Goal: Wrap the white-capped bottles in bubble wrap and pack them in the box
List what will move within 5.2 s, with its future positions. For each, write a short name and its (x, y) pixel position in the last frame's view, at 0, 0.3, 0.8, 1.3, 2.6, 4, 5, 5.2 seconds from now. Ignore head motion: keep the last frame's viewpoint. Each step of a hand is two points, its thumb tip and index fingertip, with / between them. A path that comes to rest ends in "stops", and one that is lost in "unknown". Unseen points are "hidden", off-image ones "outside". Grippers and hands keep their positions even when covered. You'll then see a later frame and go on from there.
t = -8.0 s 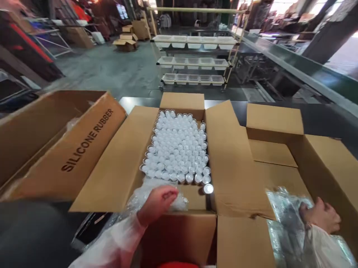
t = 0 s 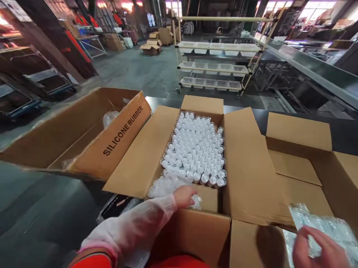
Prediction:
clear bubble wrap pouch: (193, 201) (196, 201) (194, 223) (200, 228) (217, 216) (232, 243) (225, 241) (212, 225)
white-capped bottle: hidden hidden hidden hidden (190, 179) (202, 238) (210, 244) (206, 233)
left hand: (193, 202)/(197, 201) (201, 193)/(199, 191) (197, 211)/(195, 197) (187, 226)/(191, 213) (197, 185)/(201, 179) (205, 232)/(210, 241) (213, 246)/(207, 242) (209, 233)/(201, 234)
right hand: (283, 230)/(286, 221) (205, 211)/(210, 193) (195, 218)/(195, 204) (244, 227)/(216, 210) (213, 235)/(208, 226) (217, 266)/(210, 257) outside (207, 267)/(198, 260)

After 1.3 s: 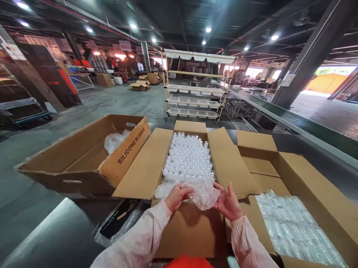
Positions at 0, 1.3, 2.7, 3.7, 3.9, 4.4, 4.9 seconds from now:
clear bubble wrap pouch: (202, 194) (212, 198) (223, 203) (219, 202) (209, 197) (206, 202) (207, 217)
white-capped bottle: hidden (188, 178) (204, 210) (210, 207) (206, 203) (208, 205) (212, 218)
left hand: (195, 190)/(195, 189) (194, 182)/(196, 177) (205, 206)/(210, 211) (212, 209)/(208, 211) (208, 206)/(203, 208) (202, 203)/(203, 204) (206, 235)/(215, 209)
right hand: (227, 183)/(211, 185) (211, 211)/(207, 207) (217, 220)/(211, 216) (212, 225)/(205, 221) (210, 222)/(204, 218) (198, 228)/(192, 231) (216, 223)/(210, 201)

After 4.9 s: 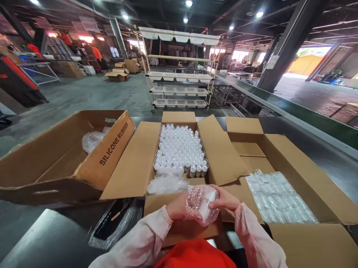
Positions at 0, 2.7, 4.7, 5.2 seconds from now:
left hand: (202, 221)/(209, 195) (176, 168)/(177, 167) unknown
right hand: (210, 208)/(205, 188) (215, 172)/(214, 169) unknown

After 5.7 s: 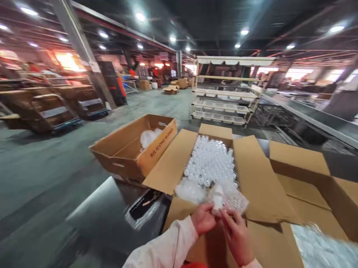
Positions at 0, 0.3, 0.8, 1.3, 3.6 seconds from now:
clear bubble wrap pouch: (229, 199) (229, 206) (218, 206) (203, 233) hidden
white-capped bottle: (218, 201) (224, 204) (218, 209) (212, 250) hidden
right hand: (225, 220)/(218, 210) (222, 226)/(213, 216) (212, 236)/(208, 220) (226, 256)/(214, 243) unknown

